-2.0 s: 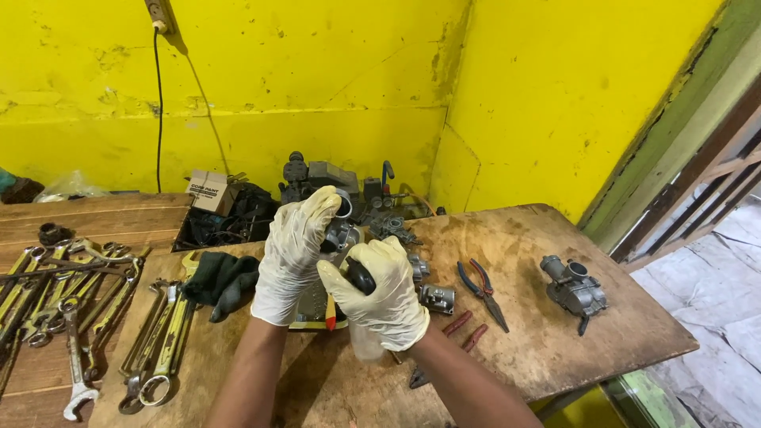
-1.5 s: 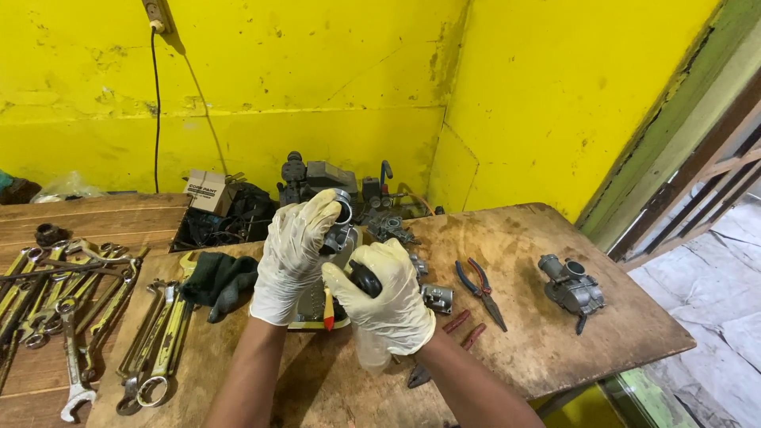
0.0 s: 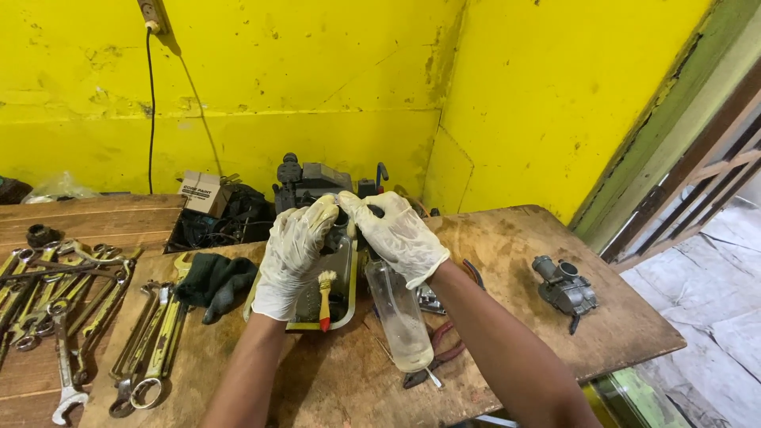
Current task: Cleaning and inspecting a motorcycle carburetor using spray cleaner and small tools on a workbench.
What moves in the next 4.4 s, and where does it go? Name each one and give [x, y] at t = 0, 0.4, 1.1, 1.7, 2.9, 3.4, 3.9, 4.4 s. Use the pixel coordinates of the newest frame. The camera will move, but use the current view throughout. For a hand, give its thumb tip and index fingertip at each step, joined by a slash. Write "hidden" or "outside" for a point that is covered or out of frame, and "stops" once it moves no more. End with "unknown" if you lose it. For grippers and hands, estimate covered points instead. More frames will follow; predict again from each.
grey metal carburetor body: [335, 228] [334, 228] [334, 230] [334, 230] [335, 230] [342, 229] [327, 222] [319, 219]
clear spray bottle with black trigger head: [395, 300] [392, 295] [386, 293] [377, 300] [377, 334] stops
left hand: [351, 249]/[334, 210] [345, 247]/[334, 210] [340, 243]/[333, 206] [342, 232]/[331, 196] [341, 232]/[320, 200] [346, 223]/[322, 193] [337, 213]/[306, 184] [337, 232]/[286, 173]
right hand: [348, 202]/[352, 236] [343, 203]/[348, 234] [341, 201]/[354, 230] [347, 221]/[360, 243] [378, 282]/[360, 260] [333, 222]/[337, 200] [326, 215]/[326, 198] [324, 211]/[322, 192]

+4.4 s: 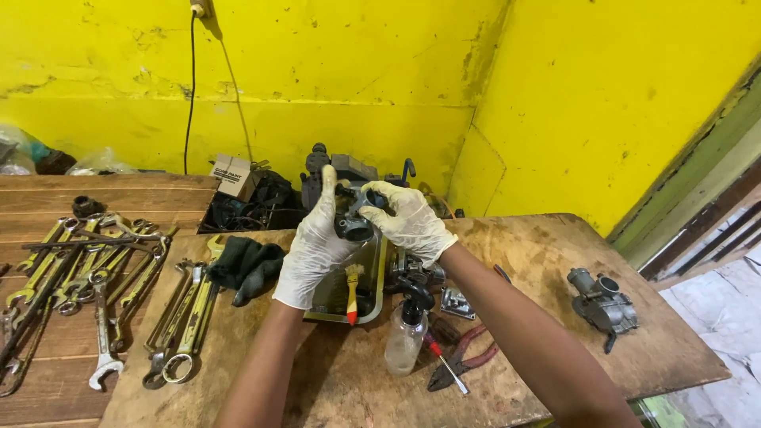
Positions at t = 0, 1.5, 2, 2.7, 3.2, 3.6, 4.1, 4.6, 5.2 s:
grey metal carburetor body: [356, 212] [365, 208] [370, 211] [370, 209] [370, 213] [370, 214] [373, 214] stops
clear spray bottle with black trigger head: [407, 333] [394, 330] [387, 330] [390, 326] [390, 332] [390, 336] [392, 339] [391, 341] [409, 328]
left hand: [372, 227]/[327, 163] [370, 236]/[333, 171] [368, 235]/[346, 182] [364, 229]/[349, 183] [359, 226]/[348, 183] [357, 224]/[350, 184] [357, 220]/[354, 184] [360, 220]/[361, 188] [357, 219]/[362, 192]
right hand: [361, 205]/[360, 185] [366, 271]/[377, 259] [361, 263]/[379, 256] [378, 267]/[392, 279] [400, 252]/[386, 283] [400, 256]/[386, 286] [395, 265]/[397, 291] [384, 277]/[391, 272] [398, 228]/[384, 258]

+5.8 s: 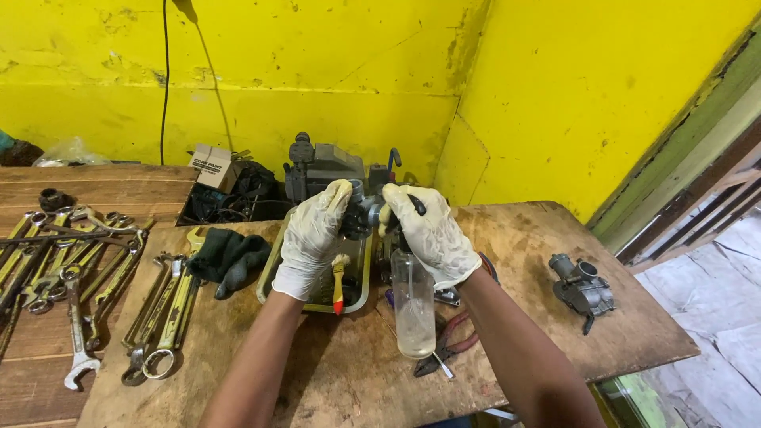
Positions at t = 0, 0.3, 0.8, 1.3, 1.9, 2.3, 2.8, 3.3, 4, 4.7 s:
clear spray bottle with black trigger head: [411, 289] [420, 298] [403, 316] [380, 327] [402, 323] [385, 336] [381, 338] [383, 329] [369, 325] [364, 318]
left hand: [342, 210]/[353, 185] [344, 206]/[352, 184] [344, 209]/[350, 187] [344, 209]/[349, 186] [347, 209]/[349, 184] [350, 209]/[351, 183] [348, 209]/[346, 181] [347, 207]/[342, 178] [349, 208]/[340, 176] [357, 208]/[335, 172]
right hand: [372, 190]/[380, 212] [374, 195]/[379, 225] [375, 241]/[392, 271] [360, 266]/[374, 268] [376, 250]/[385, 255] [362, 266]/[375, 277] [354, 274]/[368, 278] [350, 264]/[367, 268] [348, 271]/[356, 272] [339, 252]/[346, 257]

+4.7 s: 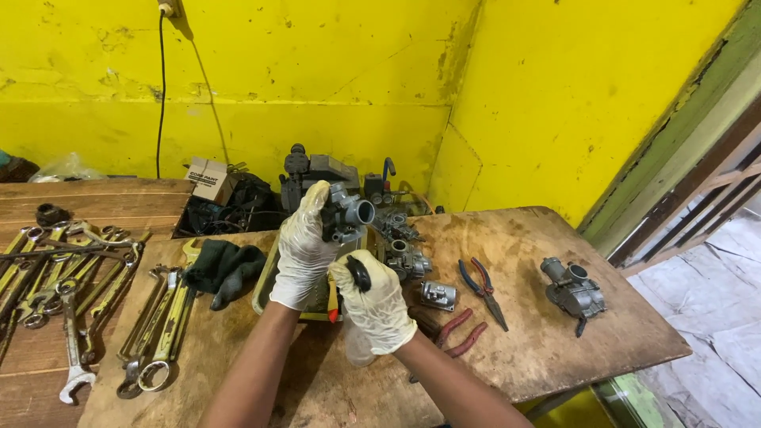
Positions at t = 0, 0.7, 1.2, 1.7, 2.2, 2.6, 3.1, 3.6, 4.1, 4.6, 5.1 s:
grey metal carburetor body: [347, 212] [319, 202] [300, 193] [301, 192] [309, 193] [308, 193] [315, 197] [319, 201] [334, 210] [335, 212] [339, 216]
clear spray bottle with black trigger head: [359, 326] [357, 324] [360, 314] [360, 314] [361, 322] [358, 318] [358, 317] [363, 313] [380, 318] stops
left hand: [349, 217]/[327, 182] [339, 205]/[292, 173] [334, 204]/[286, 174] [335, 203]/[289, 172] [343, 213]/[306, 193] [342, 207]/[326, 202] [333, 217]/[327, 211] [344, 231]/[331, 209] [368, 245]/[347, 212] [375, 246]/[360, 211] [372, 246]/[361, 212]
right hand: [332, 260]/[340, 265] [319, 283]/[327, 263] [382, 245]/[340, 235] [424, 211]/[355, 214] [340, 275]/[347, 251] [332, 264]/[352, 272] [328, 261]/[345, 267] [343, 259]/[360, 271] [347, 255]/[370, 264] [345, 257]/[359, 262] [347, 252]/[366, 260]

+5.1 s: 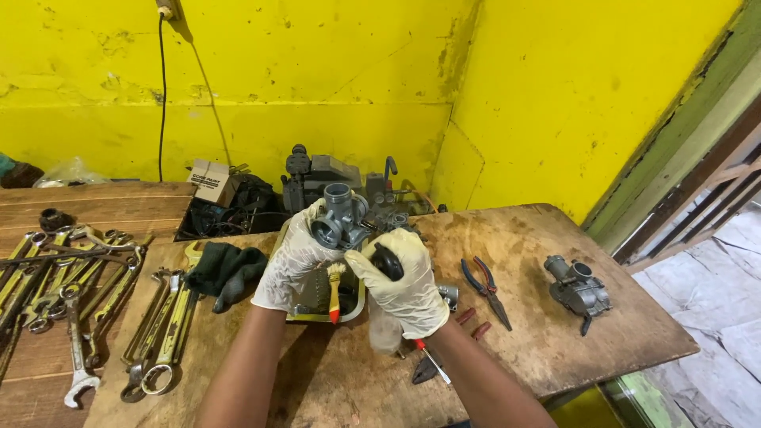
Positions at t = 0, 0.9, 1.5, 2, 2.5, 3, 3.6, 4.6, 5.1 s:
grey metal carburetor body: [339, 218] [340, 209] [341, 208] [343, 209] [345, 210] [345, 209] [342, 207] [346, 204] [363, 202]
clear spray bottle with black trigger head: [385, 315] [373, 330] [367, 326] [372, 311] [370, 307] [366, 306] [350, 322] stops
left hand: [372, 248]/[361, 213] [365, 222]/[345, 193] [360, 220]/[342, 191] [357, 231]/[333, 199] [360, 231]/[338, 198] [361, 229]/[342, 197] [355, 233]/[340, 196] [376, 230]/[358, 202] [385, 248]/[370, 202]
right hand: [348, 254]/[366, 262] [332, 270]/[352, 280] [331, 261]/[356, 275] [336, 250]/[360, 261] [334, 245]/[361, 258] [335, 243]/[360, 259] [325, 301]/[335, 253] [364, 225]/[360, 220] [367, 216]/[375, 208]

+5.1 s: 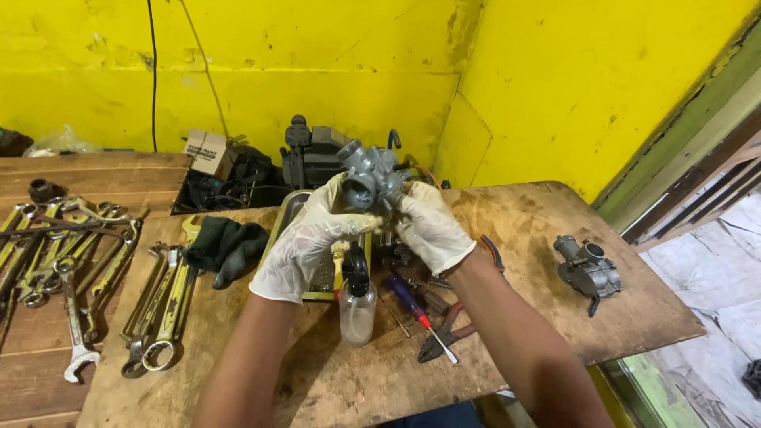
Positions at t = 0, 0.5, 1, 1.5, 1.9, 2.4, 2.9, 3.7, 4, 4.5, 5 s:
grey metal carburetor body: [371, 178] [403, 214] [470, 235] [459, 232] [451, 230] stops
left hand: [394, 228]/[378, 178] [362, 202]/[345, 171] [344, 202]/[343, 172] [359, 206]/[346, 171] [355, 206]/[344, 173] [354, 190]/[330, 166] [331, 216]/[309, 189] [273, 257]/[278, 242] [285, 258]/[284, 235] [299, 250]/[299, 231] [313, 229]/[303, 222]
right hand: [374, 192]/[382, 184] [417, 222]/[419, 224] [495, 240]/[493, 241] [460, 227]/[467, 227] [452, 210]/[463, 218] [455, 223]/[456, 222] [441, 275]/[436, 265] [440, 276]/[437, 270] [438, 278]/[435, 272] [434, 282]/[429, 276] [343, 310]/[361, 237]

